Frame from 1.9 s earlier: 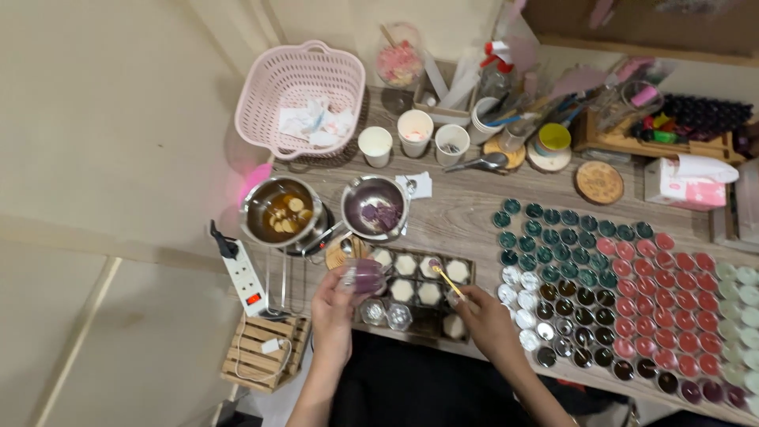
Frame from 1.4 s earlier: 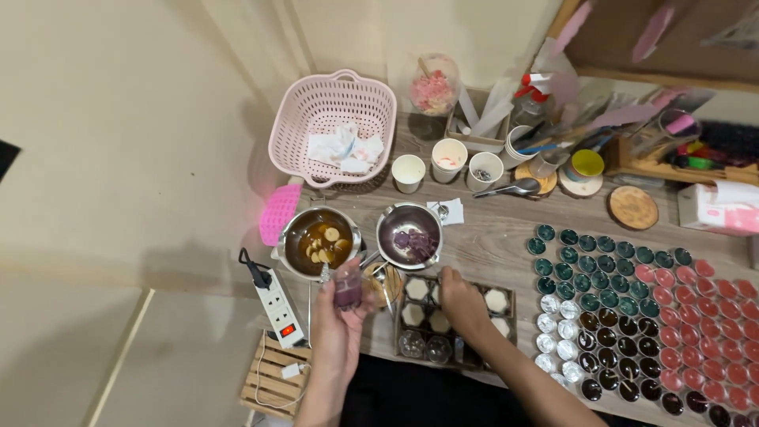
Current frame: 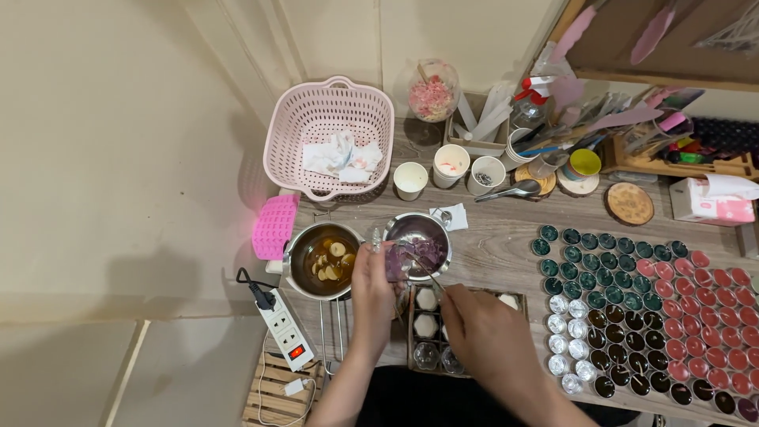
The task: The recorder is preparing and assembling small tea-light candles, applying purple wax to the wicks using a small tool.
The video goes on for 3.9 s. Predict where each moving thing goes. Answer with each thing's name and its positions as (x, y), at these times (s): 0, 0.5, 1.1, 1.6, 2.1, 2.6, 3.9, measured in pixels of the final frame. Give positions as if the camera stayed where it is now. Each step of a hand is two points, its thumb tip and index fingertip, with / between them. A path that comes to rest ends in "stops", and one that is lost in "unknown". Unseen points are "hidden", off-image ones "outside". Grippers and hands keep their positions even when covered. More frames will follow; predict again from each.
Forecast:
small glass jar with purple wax: (393, 260) (402, 261) (415, 262) (426, 248) (423, 240) (413, 226) (416, 237)
small gold metal spoon: (427, 274) (425, 275) (437, 275) (444, 256) (441, 245) (428, 232) hidden
left hand: (380, 250)/(389, 248) (390, 253)/(404, 259) (402, 239)/(416, 250) (413, 226)/(426, 237) (415, 217)/(424, 233) (402, 205)/(416, 212) (421, 219)/(419, 221)
right hand: (444, 303)/(451, 303) (437, 301)/(448, 307) (447, 285)/(451, 294) (454, 261)/(458, 275) (445, 251)/(449, 265) (434, 245)/(435, 254) (437, 242)/(440, 251)

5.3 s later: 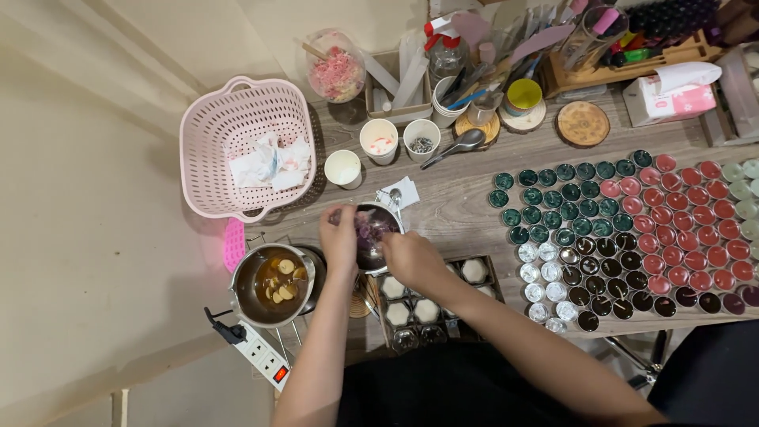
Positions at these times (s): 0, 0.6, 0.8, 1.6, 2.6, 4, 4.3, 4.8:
small glass jar with purple wax: (357, 224) (328, 228) (333, 228) (350, 236) (350, 233) (353, 229) (352, 229) (352, 236)
left hand: (350, 207)/(350, 208) (300, 216)/(330, 209) (305, 217)/(336, 211) (333, 214)/(342, 219) (338, 208)/(342, 215) (322, 208)/(347, 212) (327, 206)/(343, 214) (327, 207)/(336, 222)
right hand: (380, 245)/(387, 252) (398, 246)/(399, 247) (380, 249)/(381, 256) (374, 267)/(375, 269) (371, 248)/(369, 252) (393, 256)/(392, 248) (377, 265)/(376, 255) (384, 259)/(383, 261)

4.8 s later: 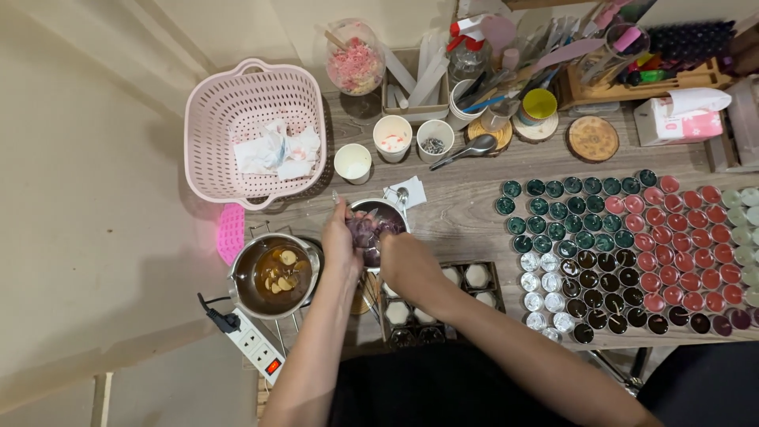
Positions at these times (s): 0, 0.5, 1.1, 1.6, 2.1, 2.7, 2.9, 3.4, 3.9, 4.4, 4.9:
small glass jar with purple wax: (362, 229) (369, 235) (375, 225) (358, 226) (373, 229) (386, 228) (384, 230) (381, 235) (375, 233) (368, 232) (358, 230)
small gold metal spoon: hidden hidden hidden hidden (398, 247) (404, 235) (404, 232) (397, 233) (391, 239) (394, 235) (400, 238)
left hand: (339, 198)/(347, 213) (358, 208)/(363, 217) (360, 194)/(381, 209) (360, 207)/(356, 217) (353, 214)/(370, 219) (365, 203)/(378, 213) (370, 208)/(384, 222) (369, 214)/(380, 223) (364, 211)/(375, 221) (351, 211)/(360, 216) (328, 217)/(358, 214)
right hand: (394, 255)/(392, 257) (394, 246)/(391, 249) (404, 241)/(399, 238) (409, 249)/(412, 248) (409, 249)/(407, 243) (419, 246)/(415, 244) (416, 236)/(421, 244) (408, 240)/(410, 250) (396, 242)/(398, 247) (411, 244)/(412, 239) (410, 244)/(414, 249)

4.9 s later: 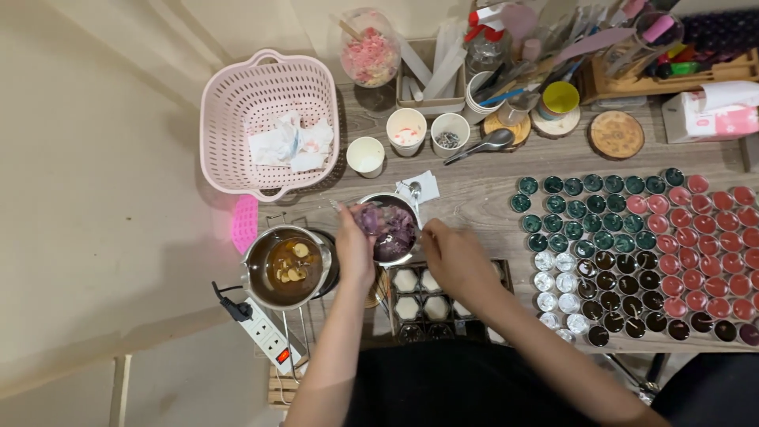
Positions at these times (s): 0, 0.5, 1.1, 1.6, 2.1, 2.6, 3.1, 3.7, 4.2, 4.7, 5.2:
small glass jar with purple wax: (370, 221) (372, 216) (382, 221) (374, 221) (376, 224) (367, 230) (380, 234) (386, 231) (377, 233) (379, 237) (383, 232)
small gold metal spoon: (413, 230) hidden hidden hidden (406, 223) (412, 220) (394, 242) (396, 240) (398, 239) (392, 246) hidden
left hand: (339, 208)/(370, 204) (344, 201)/(369, 204) (358, 199)/(379, 209) (357, 203)/(376, 205) (357, 208)/(367, 214) (346, 214)/(374, 215) (363, 212)/(388, 226) (379, 213)/(391, 225) (365, 212)/(377, 232) (359, 218)/(383, 223) (375, 223)/(377, 217)
right hand: (422, 236)/(427, 241) (406, 249)/(404, 243) (408, 226)/(414, 235) (400, 225)/(395, 225) (418, 236)/(421, 235) (423, 229)/(421, 226) (410, 253)/(412, 250) (418, 262)/(414, 251) (419, 248)/(415, 242) (409, 256)/(409, 258) (411, 259)/(407, 250)

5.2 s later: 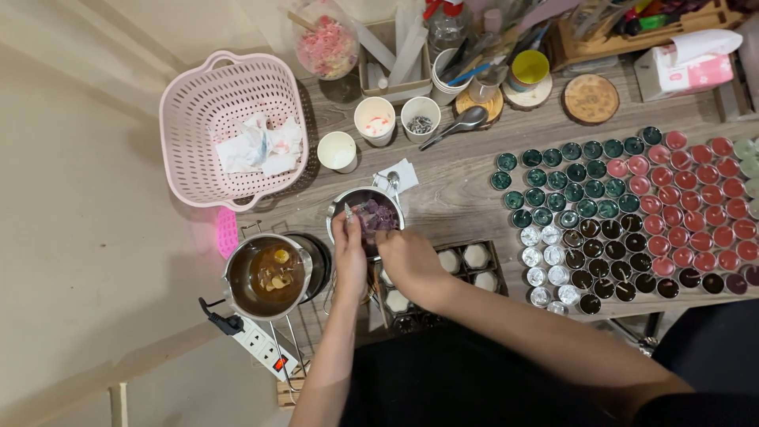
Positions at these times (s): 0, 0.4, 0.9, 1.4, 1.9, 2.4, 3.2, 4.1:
small gold metal spoon: hidden hidden hidden (388, 226) (378, 240) hidden hidden (383, 236)
left hand: (354, 218)/(357, 211) (353, 220)/(355, 213) (352, 222)/(349, 218) (336, 220)/(338, 215) (337, 228)/(355, 209) (354, 222)/(353, 216) (349, 223)/(349, 220) (337, 224)/(352, 218)
right hand: (393, 251)/(388, 242) (394, 260)/(390, 249) (392, 262)/(390, 251) (414, 245)/(409, 239) (388, 252)/(392, 254) (396, 259)/(390, 248) (392, 267)/(388, 254) (396, 247)/(401, 247)

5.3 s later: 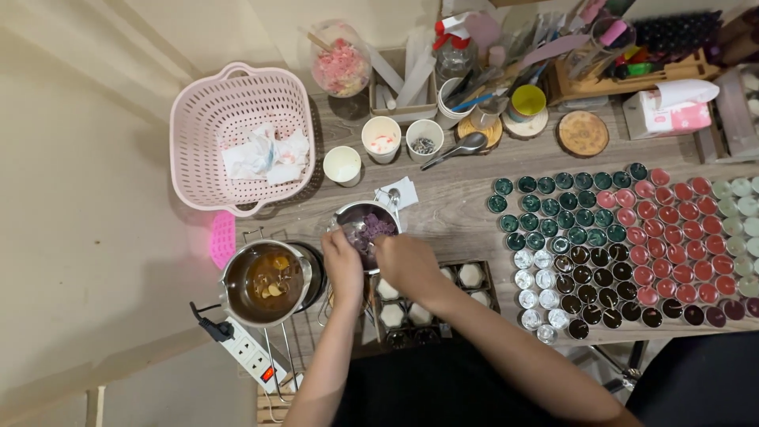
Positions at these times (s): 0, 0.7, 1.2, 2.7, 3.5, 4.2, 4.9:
small gold metal spoon: (369, 242) (392, 235) (369, 246) (380, 248) (399, 249) (372, 257) (372, 253)
left hand: (334, 229)/(343, 230) (324, 228)/(342, 217) (342, 225)/(345, 225) (340, 229)/(360, 226) (325, 233)/(344, 219) (325, 235)/(342, 223) (362, 236)/(356, 232)
right hand: (377, 249)/(382, 252) (401, 243)/(403, 249) (379, 249)/(377, 248) (396, 256)/(394, 254) (410, 260)/(415, 258) (389, 263)/(391, 260) (392, 263)/(387, 260)

